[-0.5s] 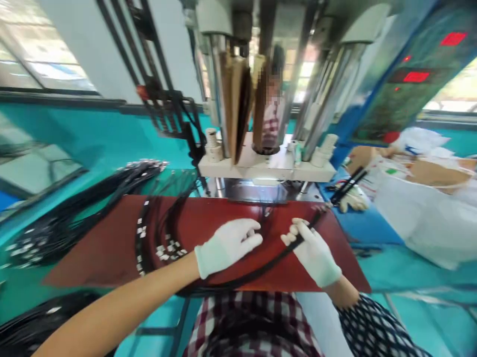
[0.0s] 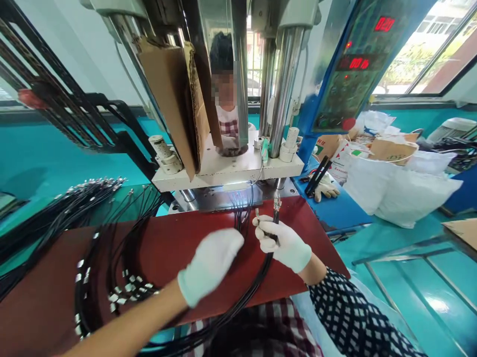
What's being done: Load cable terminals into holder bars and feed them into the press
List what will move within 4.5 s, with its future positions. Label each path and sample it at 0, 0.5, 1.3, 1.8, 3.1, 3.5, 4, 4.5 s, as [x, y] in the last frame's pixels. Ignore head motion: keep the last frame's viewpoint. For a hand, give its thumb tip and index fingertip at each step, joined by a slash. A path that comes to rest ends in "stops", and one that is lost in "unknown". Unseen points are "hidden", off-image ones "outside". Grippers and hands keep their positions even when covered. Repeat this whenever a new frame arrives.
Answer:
black cable bundle with metal terminals: [190, 339] [168, 352] [153, 347] [155, 356] [157, 342] [158, 341] [160, 339] [158, 337]
metal holder bar: hidden [222, 215] [231, 226] [237, 220] [240, 225] [233, 225] [228, 223] [230, 230]
left hand: [236, 242]/[239, 243] [208, 225]/[204, 226] [233, 219]/[236, 237] [237, 224]/[234, 238] [241, 231]/[235, 244] [234, 225]/[230, 240] [227, 224]/[228, 243] [230, 226]/[230, 242]
right hand: [258, 223]/[253, 222] [255, 237]/[248, 245] [228, 258]/[232, 267] [231, 247]/[234, 251] [227, 261]/[233, 270] [231, 259]/[240, 264] [245, 244]/[236, 242] [234, 246]/[240, 251]

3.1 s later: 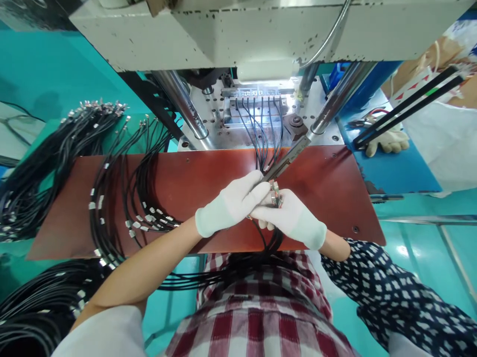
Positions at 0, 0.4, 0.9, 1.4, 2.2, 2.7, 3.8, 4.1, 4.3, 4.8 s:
metal holder bar: [270, 176] [261, 175] [255, 172] [257, 181] [255, 180] [256, 179] [253, 184] stops
left hand: [271, 184]/[261, 197] [263, 176]/[255, 192] [254, 173]/[253, 195] [258, 176]/[255, 195] [256, 176]/[255, 197] [258, 181]/[249, 196] [253, 182]/[252, 202] [256, 180]/[254, 200] stops
right hand: [250, 214]/[257, 224] [256, 214]/[265, 218] [276, 200]/[261, 194] [261, 201]/[268, 207] [263, 202]/[267, 207] [258, 209]/[260, 206] [274, 196]/[273, 190] [279, 194]/[276, 188] [287, 178]/[275, 187] [285, 181]/[271, 193]

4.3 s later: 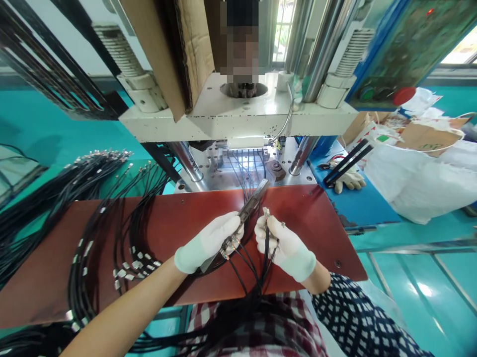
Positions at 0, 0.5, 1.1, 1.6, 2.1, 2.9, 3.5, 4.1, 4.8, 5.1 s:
black cable bundle with metal terminals: [168, 340] [166, 340] [159, 338] [160, 338] [158, 340] [161, 335] [163, 335] [160, 336] [164, 340] [159, 343]
metal holder bar: [238, 222] [239, 223] [236, 222] [242, 219] [240, 224] [234, 217] [234, 219] [238, 230] stops
left hand: [240, 218]/[240, 237] [239, 218]/[240, 237] [237, 219]/[238, 237] [245, 224]/[239, 233] [239, 224]/[239, 240] [233, 218]/[236, 231] [230, 220]/[235, 235] [240, 232]/[239, 243] stops
right hand: [266, 217]/[258, 225] [264, 220]/[254, 231] [259, 235]/[255, 251] [243, 231]/[254, 239] [246, 229]/[253, 247] [261, 236]/[254, 233] [254, 241]/[251, 245] [253, 226]/[255, 240] [295, 238]/[286, 238] [266, 223]/[264, 236]

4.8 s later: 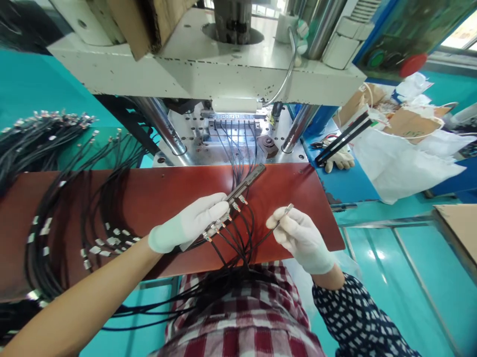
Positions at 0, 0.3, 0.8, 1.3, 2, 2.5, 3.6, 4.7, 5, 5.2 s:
black cable bundle with metal terminals: [145, 309] [153, 305] [157, 307] [160, 305] [169, 302] [169, 306] [172, 304] [168, 304] [170, 304] [163, 307]
metal holder bar: [226, 205] [229, 206] [229, 206] [229, 208] [231, 206] [233, 206] [234, 201] [236, 204] stops
right hand: [286, 212]/[276, 213] [257, 197]/[255, 210] [247, 199]/[254, 218] [251, 200]/[259, 217] [250, 200]/[249, 206] [249, 202]/[250, 197] [215, 239]/[219, 234] [240, 212]/[241, 209] [242, 208]/[242, 213] [247, 206]/[248, 202]

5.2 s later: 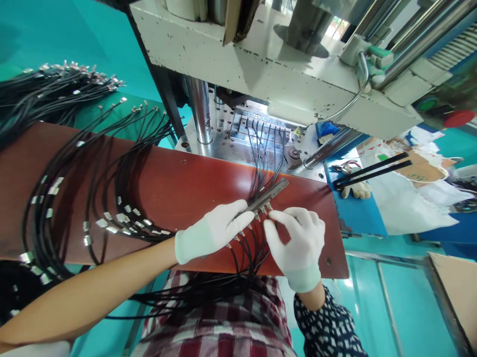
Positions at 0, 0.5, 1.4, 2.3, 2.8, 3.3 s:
black cable bundle with metal terminals: [153, 300] [150, 300] [154, 298] [55, 209] stops
black cable bundle with white labels: [142, 228] [142, 228] [142, 228] [193, 236] [192, 227] [192, 289]
metal holder bar: [248, 210] [246, 209] [263, 219] [267, 218] [267, 218] hidden
metal holder bar: [265, 126] [265, 126] [265, 126] hidden hidden [244, 140]
left hand: [253, 211]/[242, 223] [255, 213]/[242, 223] [282, 223]/[265, 226] [274, 155]/[277, 159] [274, 147]/[272, 155] [298, 182]/[282, 201]
right hand: [269, 216]/[269, 212] [274, 209]/[273, 212] [305, 217]/[294, 210] [298, 179]/[288, 177] unknown

